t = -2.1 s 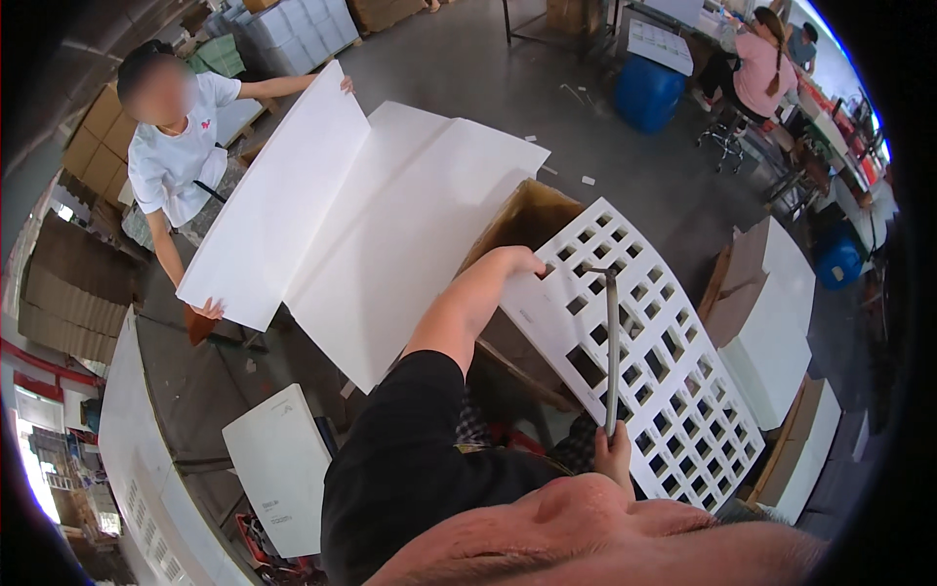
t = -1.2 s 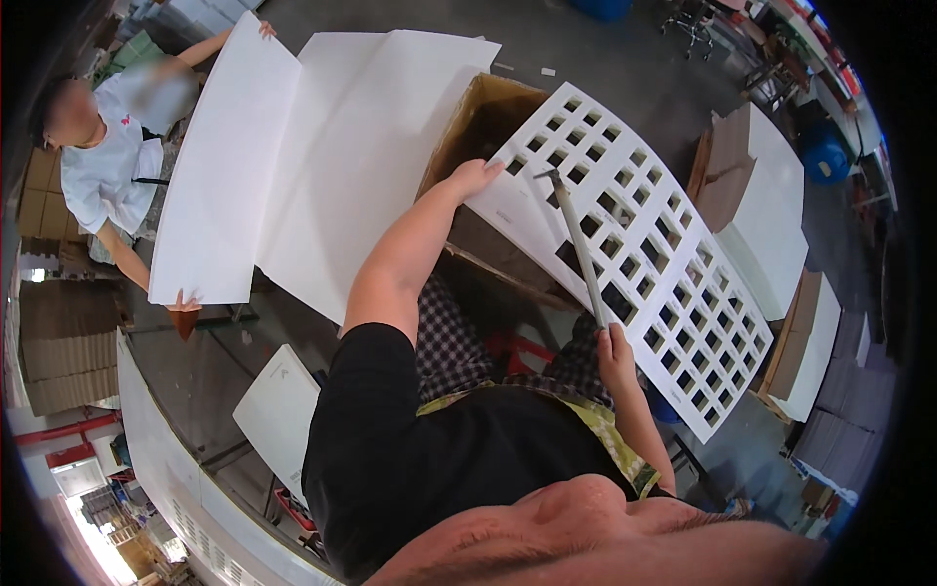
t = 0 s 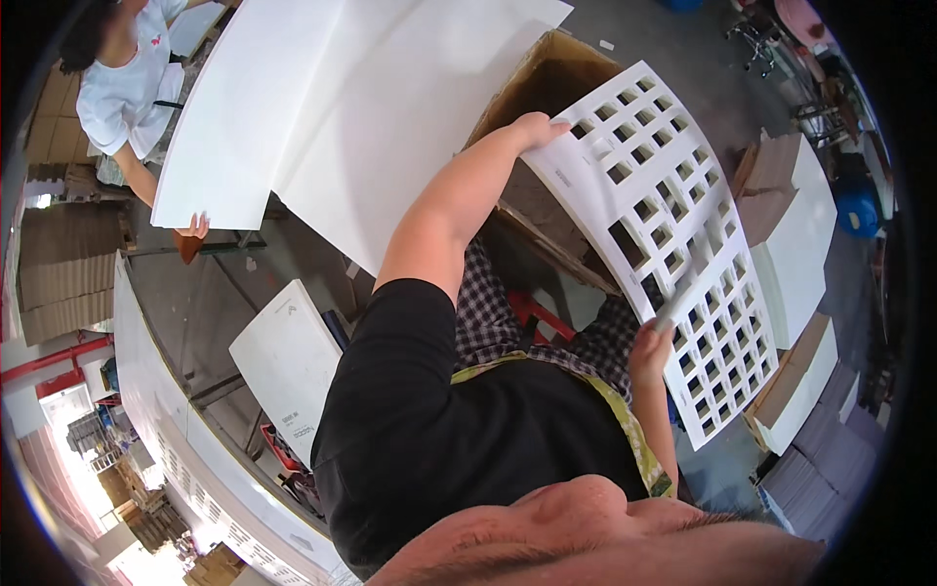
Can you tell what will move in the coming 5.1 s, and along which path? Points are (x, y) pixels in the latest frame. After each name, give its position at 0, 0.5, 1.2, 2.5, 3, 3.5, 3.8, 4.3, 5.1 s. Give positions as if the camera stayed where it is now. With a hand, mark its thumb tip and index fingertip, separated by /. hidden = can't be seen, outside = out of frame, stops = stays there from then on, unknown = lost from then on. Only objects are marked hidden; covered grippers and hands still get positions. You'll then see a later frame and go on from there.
stack of white die-cut sheets with rectangular holes: (676, 234) (675, 236) (675, 237) (677, 239) (675, 247) (664, 259) stops
long metal pick hammer: (688, 278) (642, 225) (618, 231) (615, 232) (677, 266) (609, 286) (605, 297) (625, 279) (689, 305)
left hand: (566, 128)/(548, 134) (568, 126)/(547, 130) (566, 127)/(545, 133) (559, 129)/(542, 131) (544, 142)/(524, 142) (525, 167)/(501, 167) (528, 160)/(507, 159) (525, 162)/(509, 159) (531, 144)/(519, 148)
right hand: (645, 320)/(644, 323) (639, 315)/(639, 322) (630, 314)/(632, 320) (633, 310)/(634, 316) (645, 352)/(643, 356) (615, 370)/(622, 370) (616, 382)/(621, 383) (619, 378)/(622, 378) (617, 373)/(620, 371)

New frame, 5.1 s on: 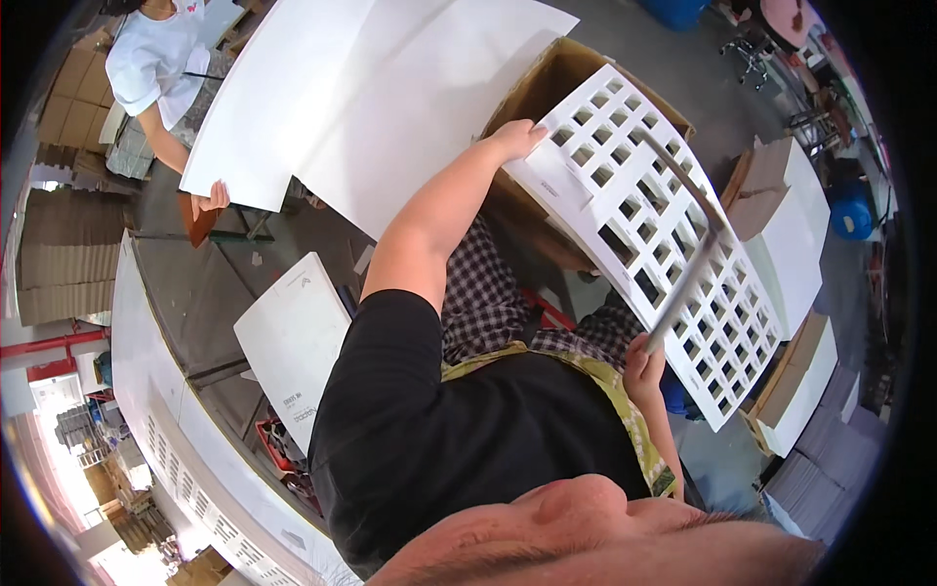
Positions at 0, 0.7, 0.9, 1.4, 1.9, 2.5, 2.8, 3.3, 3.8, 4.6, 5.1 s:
stack of white die-cut sheets with rectangular holes: (666, 231) (666, 233) (664, 232) (666, 232) (657, 252) (659, 248) (659, 245) (679, 250) (672, 236) (671, 229) (736, 206)
long metal pick hammer: (695, 271) (688, 295) (623, 246) (766, 303) (748, 418) (743, 390) (744, 389) (786, 280) (731, 216) (720, 199) (816, 248)
left hand: (545, 131)/(533, 138) (548, 129)/(532, 132) (545, 132)/(528, 136) (545, 144)/(532, 145) (528, 139)/(521, 142) (518, 132)/(511, 130) (511, 142)/(505, 141) (512, 145)/(503, 148) (521, 143)/(513, 148) (528, 142)/(523, 133) (581, 89)/(562, 70)
right hand: (631, 342)/(633, 341) (633, 340)/(633, 344) (629, 333)/(633, 336) (706, 355)/(705, 360) (711, 438)/(713, 444) (717, 421)/(717, 423) (716, 424)/(718, 424) (754, 319)/(747, 325) (707, 244)/(705, 249) (703, 239)/(705, 234) (757, 273)/(766, 282)

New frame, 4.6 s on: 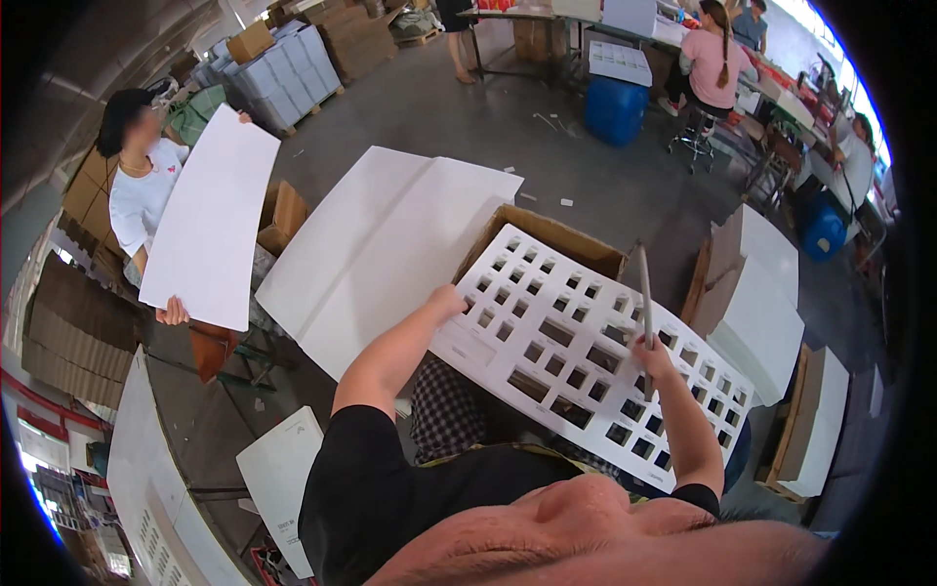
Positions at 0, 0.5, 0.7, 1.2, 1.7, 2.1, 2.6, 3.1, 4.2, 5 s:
stack of white die-cut sheets with rectangular holes: (600, 352) (628, 316) (632, 309) (631, 339) (577, 308) (577, 298) (605, 296) (632, 348) (596, 326) (599, 319)
long metal pick hammer: (646, 308) (733, 310) (776, 323) (747, 333) (664, 292) (678, 290) (675, 291) (716, 298) (657, 279) (644, 280)
left hand: (464, 306)/(462, 299) (477, 262)/(464, 248) (485, 265)/(472, 247) (483, 291)/(474, 274) (443, 269)/(437, 254) (446, 268)/(441, 255) (458, 268)/(455, 261) (501, 306)/(492, 307) (464, 288)/(458, 287) (478, 276)/(471, 277)
right hand: (635, 350)/(638, 344) (675, 364)/(688, 368) (701, 366)/(711, 375) (684, 367)/(691, 382) (624, 332)/(635, 344) (626, 332)/(637, 345) (644, 345)/(655, 351) (690, 362)/(706, 354) (637, 320)/(648, 320) (634, 310)/(641, 313)

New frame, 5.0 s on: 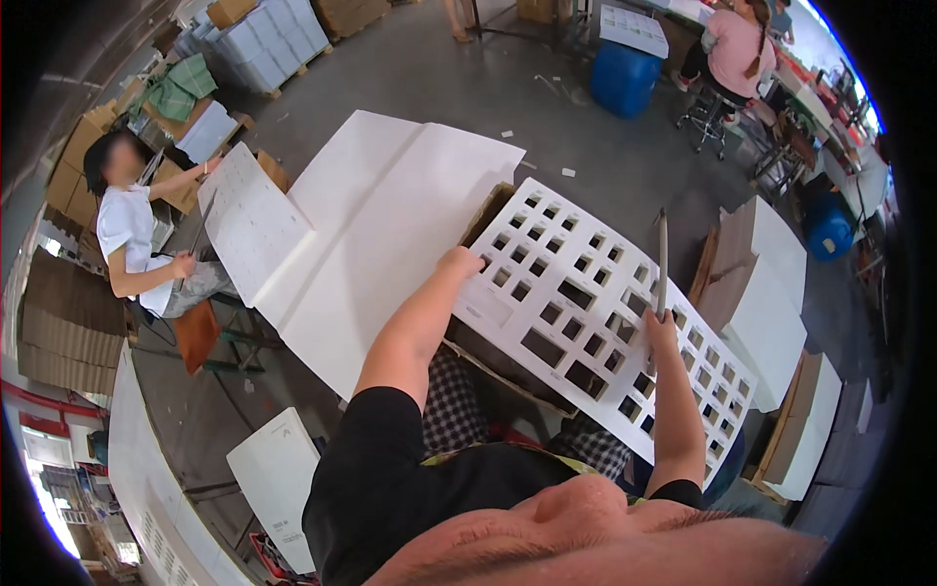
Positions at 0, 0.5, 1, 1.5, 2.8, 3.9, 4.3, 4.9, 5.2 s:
stack of white die-cut sheets with rectangular holes: (612, 319) (606, 316) (609, 325) (604, 323) (608, 301) (615, 307) (616, 308) (612, 312) (613, 316)
long metal pick hammer: (662, 278) (667, 282) (551, 319) (540, 256) (455, 225) (446, 222) (449, 219) (443, 233) (450, 237)
left hand: (478, 264)/(470, 262) (492, 263)/(474, 262) (475, 260)/(477, 262) (438, 252)/(470, 258) (504, 255)/(521, 255) (482, 242)/(498, 244) (483, 245)/(498, 247) (425, 285)/(469, 263) (440, 279)/(469, 261)
right hand: (649, 312)/(655, 313) (664, 334)/(673, 332) (577, 374)/(585, 380) (550, 323)/(560, 325) (489, 277)/(495, 272) (487, 275)/(492, 271) (488, 274)/(493, 270) (483, 280)/(490, 274) (487, 280)/(498, 275)

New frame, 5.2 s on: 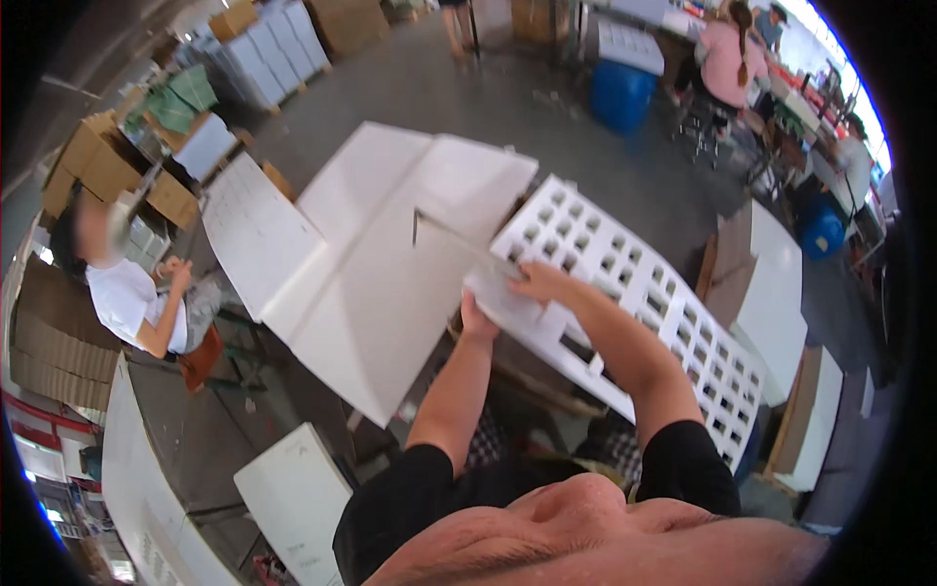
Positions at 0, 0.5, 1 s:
long metal pick hammer: (471, 245) (518, 244) (495, 262)
right hand: (510, 286)/(519, 282) (549, 294)/(556, 295) (534, 306)/(539, 303)

